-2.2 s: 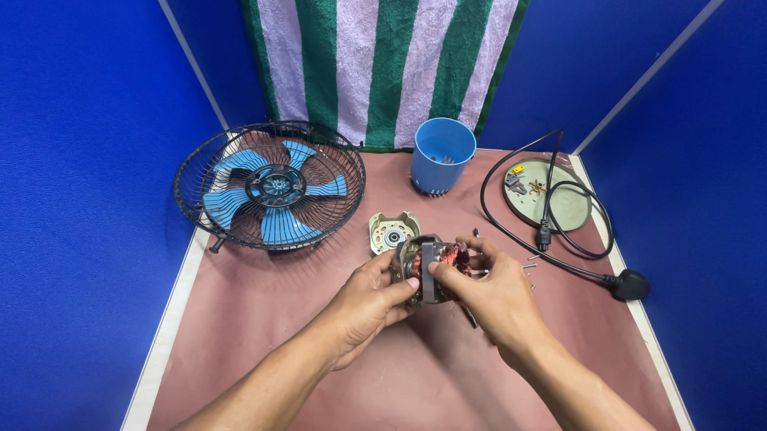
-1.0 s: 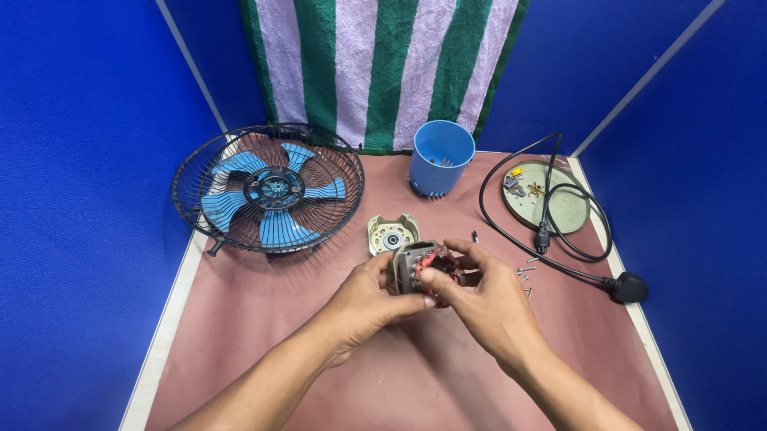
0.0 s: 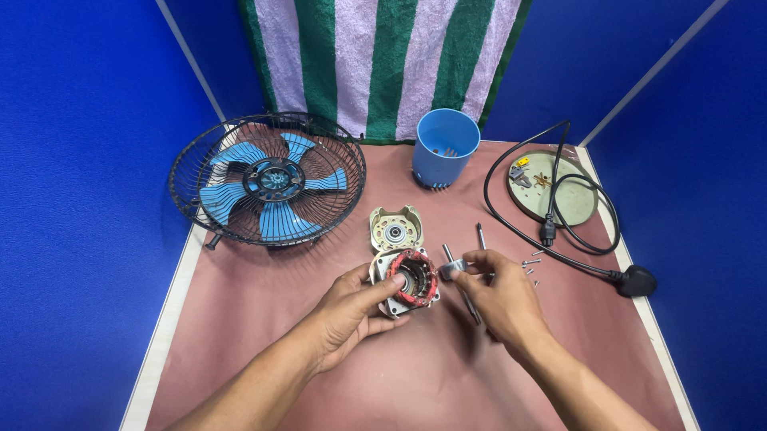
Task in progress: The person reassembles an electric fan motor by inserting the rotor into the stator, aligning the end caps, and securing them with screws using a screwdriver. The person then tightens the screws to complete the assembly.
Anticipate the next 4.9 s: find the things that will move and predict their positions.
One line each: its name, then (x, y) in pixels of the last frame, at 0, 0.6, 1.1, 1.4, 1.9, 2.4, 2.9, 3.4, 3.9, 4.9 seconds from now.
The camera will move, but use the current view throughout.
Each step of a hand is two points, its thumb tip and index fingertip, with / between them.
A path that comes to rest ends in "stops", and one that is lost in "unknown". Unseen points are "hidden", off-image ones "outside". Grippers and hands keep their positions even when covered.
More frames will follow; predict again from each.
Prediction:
motor stator with red windings and rear housing: (405, 281) (395, 274) (395, 268) (391, 270) (398, 274) (399, 269) (403, 267) (412, 276) (415, 287) (398, 291)
metal rotor with shaft: (453, 271) (454, 266) (433, 264) (420, 268) (415, 274) (413, 268) (415, 267) (420, 272) (422, 285) (400, 288)
perforated metal motor end cap: (395, 229) (395, 229) (395, 229) (395, 229) (395, 229) (395, 229) (395, 229) (395, 229) (395, 229) (454, 262)
left hand: (401, 278)/(404, 267) (392, 272)/(395, 262) (395, 273)/(394, 255) (395, 274)/(391, 260) (401, 279)/(395, 262) (406, 276)/(397, 256) (413, 275)/(402, 256) (414, 277)/(413, 262) (422, 289)/(415, 279) (395, 289)/(396, 279)
right hand: (459, 278)/(471, 263) (480, 278)/(470, 285) (472, 272)/(466, 286) (449, 271)/(440, 274) (431, 275)/(429, 271) (436, 278)/(435, 275) (429, 273)/(429, 278) (472, 245)/(452, 241) (456, 272)/(434, 261) (472, 249)/(468, 246)

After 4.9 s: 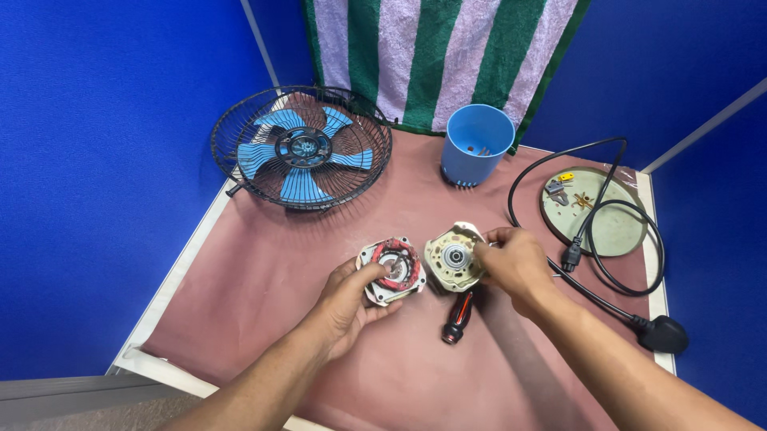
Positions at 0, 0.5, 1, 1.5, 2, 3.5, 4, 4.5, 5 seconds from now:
motor stator with red windings and rear housing: (391, 269) (402, 263) (417, 265) (416, 267) (421, 257) (408, 254) (415, 268) stops
metal rotor with shaft: (393, 267) (399, 258) (423, 265) (419, 268) (423, 254) hidden (457, 260) (461, 265) (435, 269)
perforated metal motor end cap: (455, 256) (471, 235) (480, 248) (477, 253) (481, 257) (447, 255) (446, 263) (449, 270) (433, 268)
left hand: (386, 265)/(393, 259) (386, 238)/(404, 249) (418, 262)/(406, 245) (395, 234)/(406, 242) (413, 267)/(410, 241) (422, 268)/(399, 236) (408, 257)/(416, 252) (429, 286)/(416, 251) (426, 277)/(411, 247)
right hand: (479, 249)/(478, 246) (488, 235)/(476, 217) (475, 244)/(468, 225) (471, 250)/(462, 239) (477, 246)/(462, 245) (434, 299)/(449, 206) (432, 310)/(444, 223) (429, 315)/(447, 229) (437, 298)/(439, 237)

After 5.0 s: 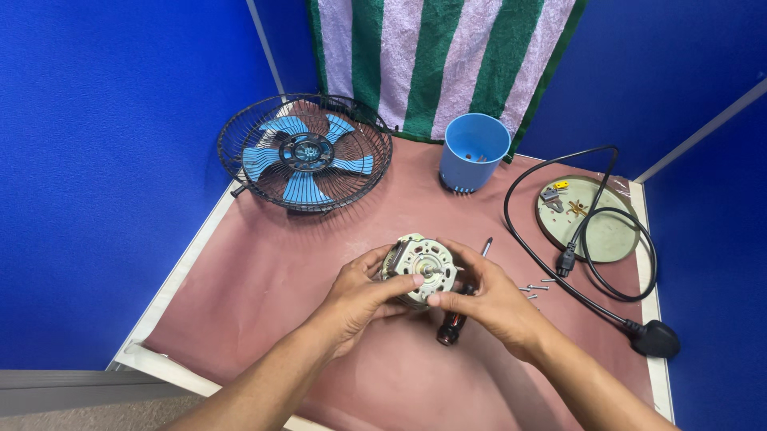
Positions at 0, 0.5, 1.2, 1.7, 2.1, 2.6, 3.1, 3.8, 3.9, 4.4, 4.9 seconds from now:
motor stator with red windings and rear housing: (407, 271) (407, 274) (410, 284) (413, 280) (409, 285) (402, 272) (397, 266) (381, 253) (376, 252) (380, 248) (385, 249)
metal rotor with shaft: (428, 271) (419, 267) (418, 281) (420, 274) (412, 286) (412, 281) (406, 277) (392, 283) (387, 285) (391, 281) (397, 282)
perforated metal motor end cap: (425, 269) (417, 269) (415, 281) (417, 276) (411, 285) (408, 278) (403, 274) (390, 270) (384, 270) (388, 262) (394, 262)
left hand: (418, 278)/(405, 250) (409, 270)/(397, 245) (407, 286)/(391, 255) (407, 270)/(405, 257) (397, 282)/(391, 262) (386, 262)/(385, 253) (378, 250)/(381, 250) (378, 259)/(369, 232) (382, 266)/(379, 225) (383, 281)/(370, 241) (392, 276)/(378, 239)
right hand: (428, 299)/(431, 241) (450, 266)/(434, 257) (434, 292)/(429, 286) (428, 288)/(425, 298) (422, 298)/(421, 295) (429, 277)/(421, 277) (416, 277)/(417, 262) (404, 281)/(409, 241) (396, 281)/(397, 238) (395, 271)/(401, 239) (403, 268)/(409, 239)

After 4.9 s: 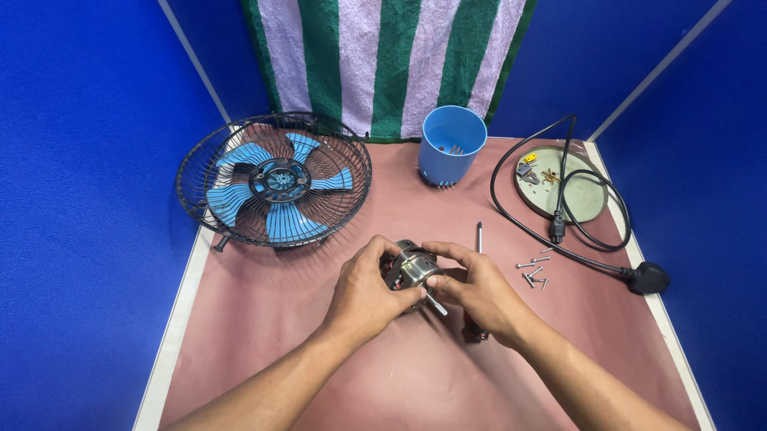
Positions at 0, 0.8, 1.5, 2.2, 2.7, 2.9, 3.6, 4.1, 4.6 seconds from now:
motor stator with red windings and rear housing: (405, 266) (410, 266) (408, 265) (401, 276) (403, 275) (402, 277) (401, 281) (405, 283) (396, 272)
perforated metal motor end cap: (418, 277) (426, 276) (422, 275) (411, 293) (412, 293) (410, 293) (410, 297) (413, 295) (409, 284)
long silver screw: (525, 265) (520, 257) (514, 250) (410, 266) (415, 266) (407, 262) (412, 264) (416, 265) (407, 265)
left hand: (423, 292)/(397, 258) (437, 300)/(395, 257) (432, 299)/(394, 254) (405, 273)/(402, 260) (405, 267)/(403, 263) (401, 264)/(400, 258) (407, 265)/(408, 259) (403, 258)/(405, 257) (378, 258)/(378, 256)
right hand: (430, 281)/(423, 248) (489, 269)/(484, 263) (515, 250)/(520, 247) (422, 274)/(418, 266) (420, 273)/(423, 265) (413, 272)/(416, 272) (420, 260)/(413, 285) (430, 267)/(421, 281) (424, 274)/(424, 274)

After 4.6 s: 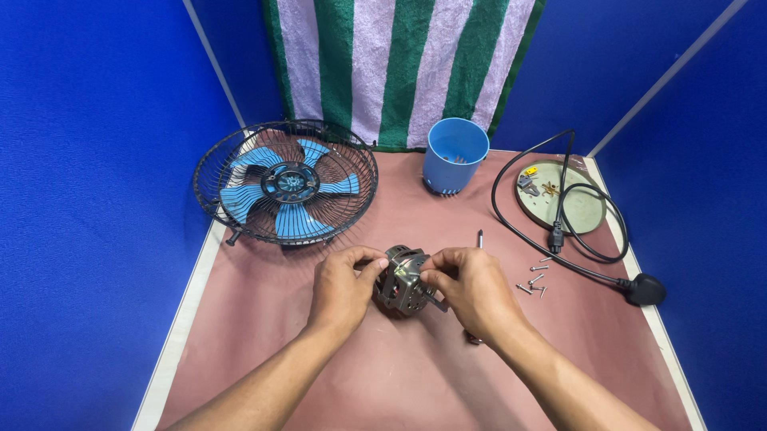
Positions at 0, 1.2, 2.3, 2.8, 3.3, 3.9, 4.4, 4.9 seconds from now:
motor stator with red windings and rear housing: (400, 275) (397, 279) (397, 279) (398, 279) (400, 278) (407, 279) (413, 277) (415, 261)
metal rotor with shaft: (430, 298) (429, 300) hidden hidden hidden (435, 303) (435, 300) (438, 280)
perforated metal motor end cap: (412, 287) (406, 294) (405, 294) (406, 294) (409, 294) (418, 288) (424, 287) (426, 268)
long silver screw: (411, 269) (394, 265) (393, 263) (394, 262) (394, 262) (406, 266) (405, 268) (408, 253)
left hand: (383, 261)/(383, 260) (387, 261)/(387, 264) (383, 254)/(385, 260) (383, 256)/(387, 260) (405, 286)/(392, 260) (424, 294)/(400, 263) (425, 294)/(397, 264) (429, 273)/(400, 245)
right hand: (427, 278)/(427, 278) (409, 277)/(405, 267) (408, 271)/(407, 260) (409, 271)/(410, 261) (409, 271)/(410, 259) (422, 276)/(421, 264) (474, 296)/(471, 281) (489, 295)/(473, 280)

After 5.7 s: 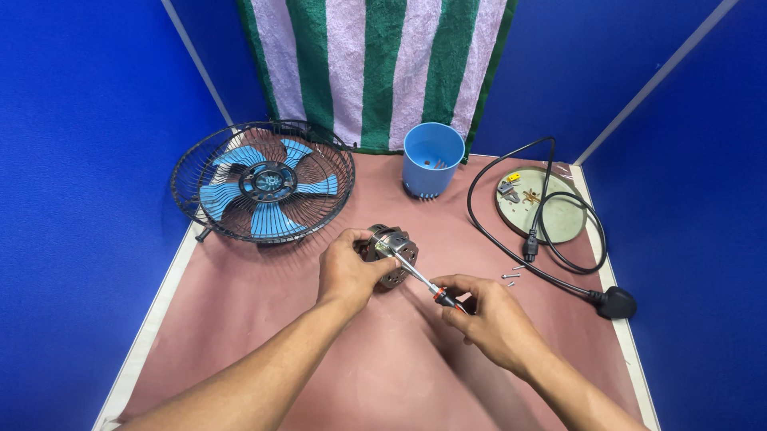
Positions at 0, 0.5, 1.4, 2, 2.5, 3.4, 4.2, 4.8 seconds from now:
screwdriver with red and black handle: (437, 292) (445, 283) (447, 279) (442, 275) stops
right hand: (435, 310)/(434, 285) (449, 291)/(436, 272) (455, 285)/(456, 301) (447, 306)/(463, 297) (457, 282)/(464, 289) (462, 270)/(458, 291) (454, 280)/(461, 297) (454, 301)/(466, 295)

